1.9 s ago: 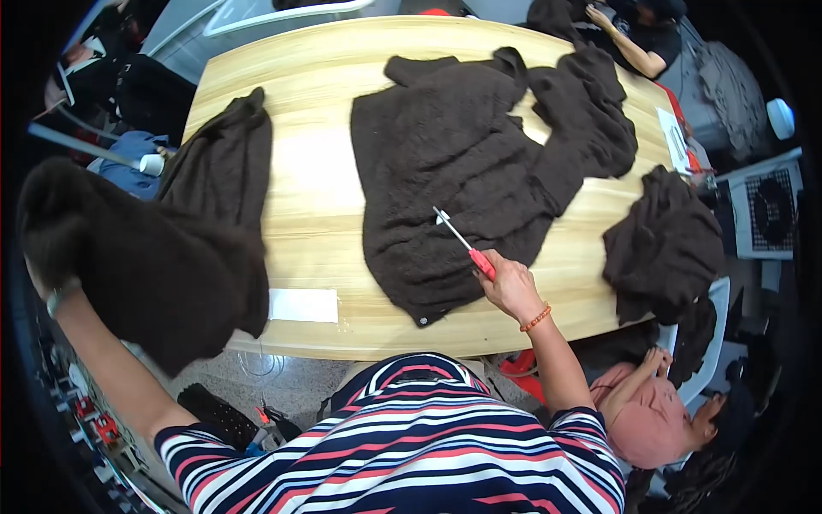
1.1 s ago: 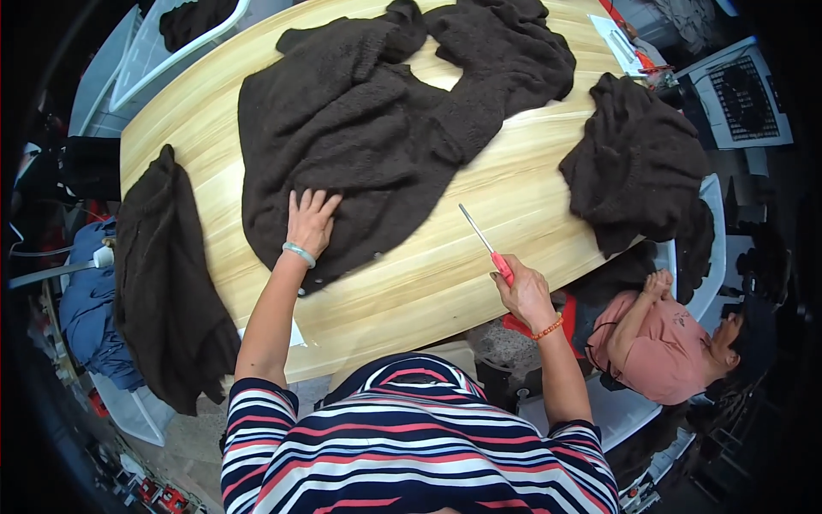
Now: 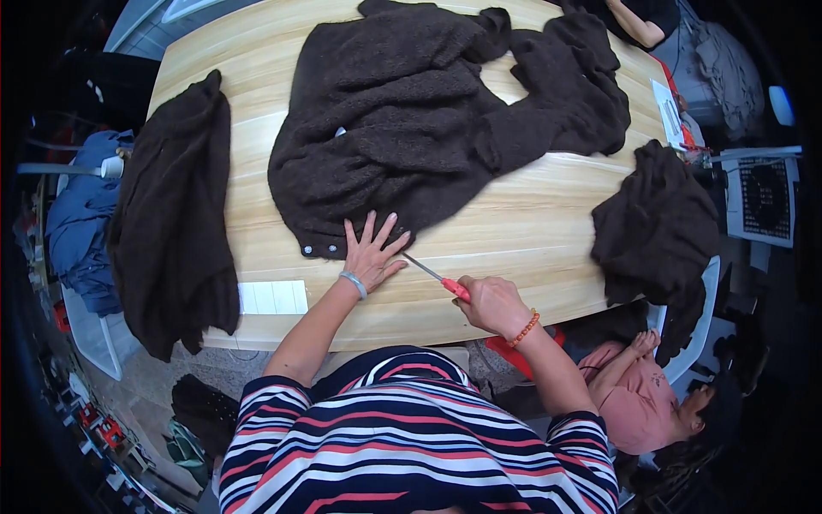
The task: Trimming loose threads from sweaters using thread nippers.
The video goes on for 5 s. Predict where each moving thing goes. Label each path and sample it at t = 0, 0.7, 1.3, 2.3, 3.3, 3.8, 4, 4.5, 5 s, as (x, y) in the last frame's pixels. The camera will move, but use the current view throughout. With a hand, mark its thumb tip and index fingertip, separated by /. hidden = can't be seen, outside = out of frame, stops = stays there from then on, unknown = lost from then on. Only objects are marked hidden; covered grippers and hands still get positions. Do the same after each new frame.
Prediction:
red-handled tool with metal tip: (450, 285) (385, 274) (404, 290) (446, 271) (413, 102) (488, 100) (449, 105) (460, 81) (575, 246)
dark brown knit sweater: (385, 141) (385, 141) (385, 141) (384, 117) (398, 157) (411, 166) (408, 165) (440, 177) (471, 191)
left hand: (404, 264)/(408, 234) (410, 267)/(418, 240) (350, 272)/(340, 243) (367, 221)/(365, 221) (362, 248)/(360, 241) (370, 268)/(345, 242) (404, 282)/(404, 258) (406, 315)/(411, 276) (366, 321)/(384, 291)
right hand: (460, 297)/(468, 292) (406, 285)/(407, 270) (421, 300)/(422, 288) (450, 287)/(455, 275) (411, 129)/(424, 87) (474, 118)/(484, 115) (430, 133)/(455, 117) (449, 111)/(456, 86) (562, 251)/(568, 239)

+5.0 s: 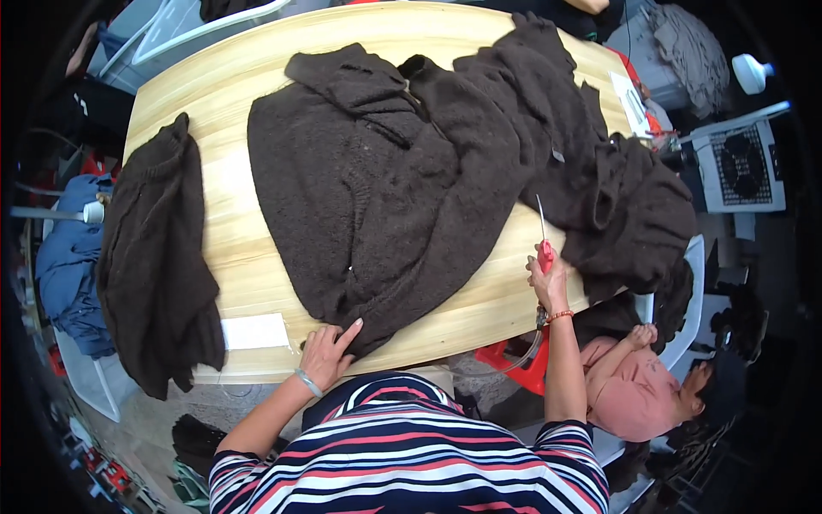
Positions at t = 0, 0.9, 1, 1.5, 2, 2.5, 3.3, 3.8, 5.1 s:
red-handled tool with metal tip: (545, 251) (465, 194) (468, 195) (540, 256) (501, 247) (549, 221) (470, 304) (473, 298) (473, 336)
dark brown knit sweater: (430, 212) (427, 221) (427, 218) (459, 222) (449, 209) (453, 226) (455, 225) (450, 231) (447, 234)
left hand: (344, 349)/(358, 318) (413, 350)/(417, 331) (419, 341)/(423, 321) (466, 243)/(449, 235) (397, 282)/(391, 269) (373, 327)/(364, 317) (411, 239)/(411, 234) (411, 254)/(405, 263) (407, 283)/(401, 288)
right hand: (531, 257)/(537, 245) (448, 217)/(472, 192) (456, 217)/(474, 194) (520, 270)/(522, 251) (488, 256)/(492, 235) (539, 223)/(545, 219) (473, 315)/(475, 296) (473, 310)/(477, 297) (478, 350)/(485, 339)

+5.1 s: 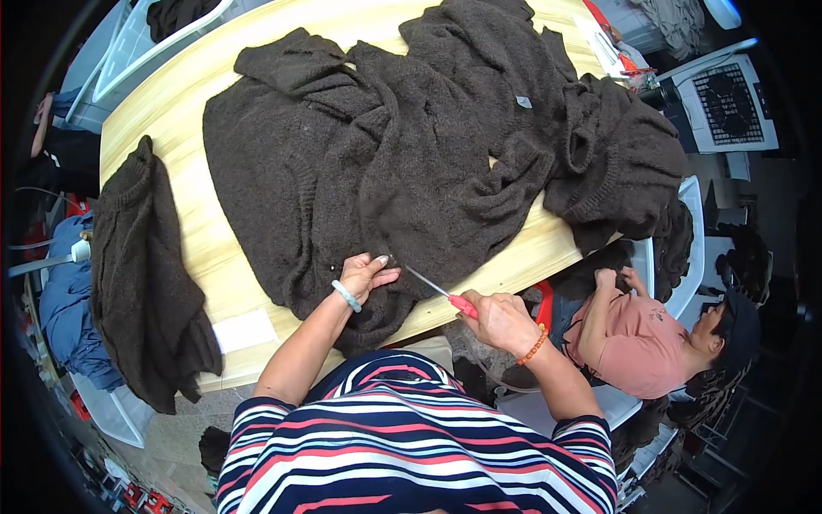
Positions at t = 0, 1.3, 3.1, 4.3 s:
red-handled tool with metal tip: (456, 302) (474, 319) (423, 248) (415, 235)
dark brown knit sweater: (146, 280) (146, 280) (105, 303) (149, 264)
right hand: (463, 316)/(470, 304) (480, 331)/(482, 315) (424, 263)/(424, 242) (423, 246)/(430, 239)

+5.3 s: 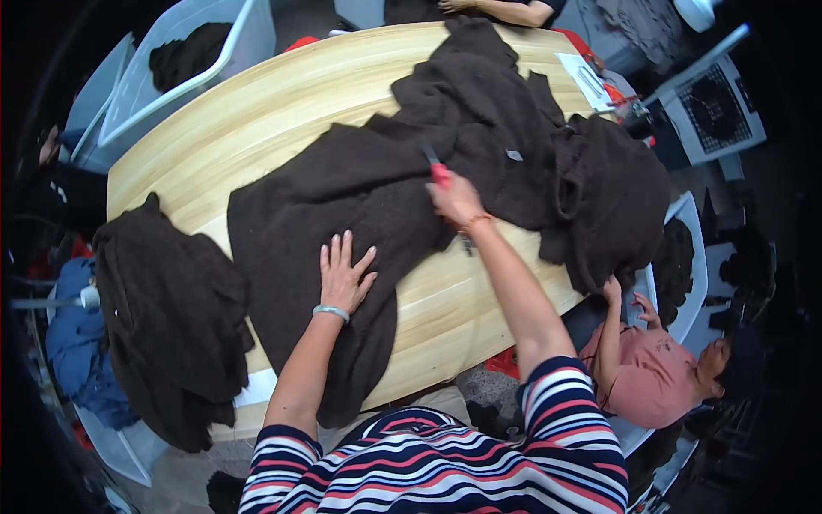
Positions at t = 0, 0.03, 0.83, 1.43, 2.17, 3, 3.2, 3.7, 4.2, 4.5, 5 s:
red-handled tool with metal tip: (439, 172) (452, 175) (451, 314) (401, 351) (389, 326) (460, 255) (470, 281) (427, 310) (379, 255) (417, 308) (474, 271)
dark brown buttoned cardigan: (337, 238) (332, 240) (299, 256) (288, 261) (290, 267) (344, 260) (355, 271) (341, 264) (341, 264) (335, 253) (350, 272)
left hand: (370, 277)/(370, 251) (373, 276)/(373, 250) (342, 314)/(332, 289) (315, 310)/(312, 296) (318, 384)/(307, 373) (231, 106)/(243, 103) (337, 241)/(316, 214) (366, 260)/(356, 235) (360, 264)/(354, 253) (369, 267)/(368, 246) (423, 314)/(419, 298)
right hand: (412, 192)/(421, 183) (434, 190)/(444, 177) (452, 329)/(450, 312) (410, 359)/(412, 345) (397, 339)/(391, 321) (450, 271)/(449, 257) (463, 292)/(464, 277) (430, 321)/(435, 309) (383, 269)/(398, 264) (419, 319)/(421, 305) (471, 280)/(472, 264)

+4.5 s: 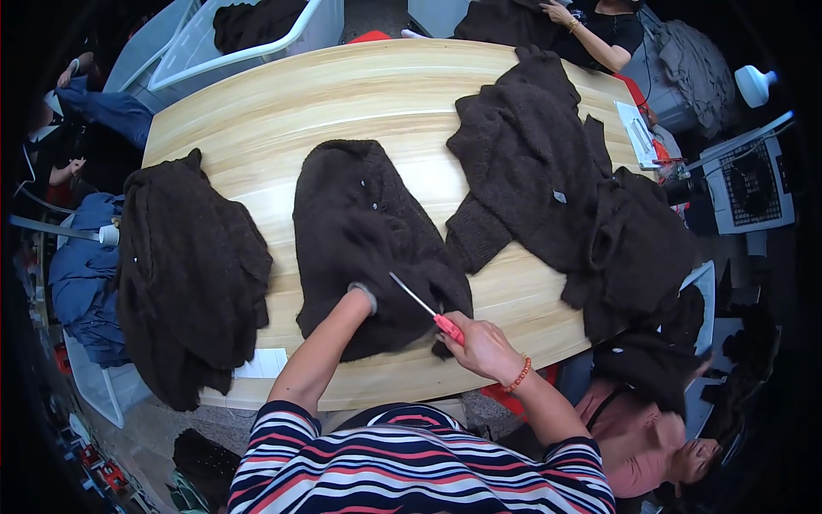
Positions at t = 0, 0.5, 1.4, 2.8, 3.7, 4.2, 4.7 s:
red-handled tool with metal tip: (443, 324) (505, 300) (489, 333) (431, 298) (456, 293) (445, 294) (450, 318)
dark brown buttoned cardigan: (372, 251) (384, 273) (380, 287) (366, 282) stops
left hand: (403, 271)/(406, 251) (446, 330)/(446, 313) (404, 281)/(395, 260) (362, 230)/(358, 218) (383, 199)/(375, 192) (369, 215)/(356, 202) (397, 258)/(393, 231)
right hand: (443, 335)/(448, 321) (500, 309)/(505, 294) (488, 342)/(491, 324) (437, 311)/(444, 301) (453, 304)/(455, 288) (448, 307)/(450, 292) (455, 330)/(460, 318)

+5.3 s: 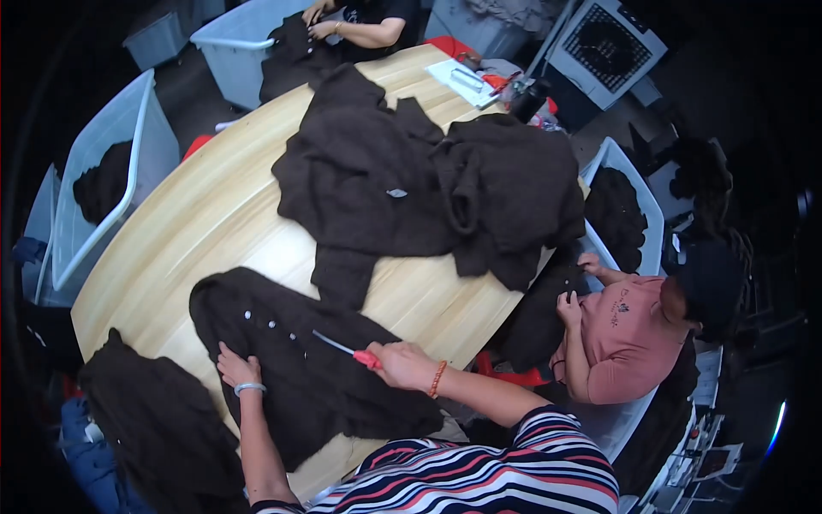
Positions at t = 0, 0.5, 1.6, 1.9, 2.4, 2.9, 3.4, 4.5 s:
red-handled tool with metal tip: (362, 357) (413, 390) (597, 216) (517, 279) (425, 346) (419, 366) (412, 354) (391, 325)
dark brown buttoned cardigan: (302, 366) (377, 319) (516, 199) (519, 192) stops
dark brown sweater with white label: (366, 173) (366, 173) (347, 190) (321, 236) (317, 253) (320, 249) (322, 246) (317, 242)
left hand: (254, 358)/(219, 344) (371, 333)/(376, 295) (351, 284)/(354, 259) (320, 373)/(324, 351) (365, 331)/(368, 309) (353, 316)/(347, 307) (350, 302)/(344, 302) (344, 289)/(338, 286)
right hand: (372, 366)/(375, 355) (414, 390)/(413, 378) (586, 221)/(595, 207) (511, 287)/(513, 263) (430, 359)/(427, 335) (426, 375)/(421, 357) (423, 360)/(422, 348) (403, 333)/(409, 328)

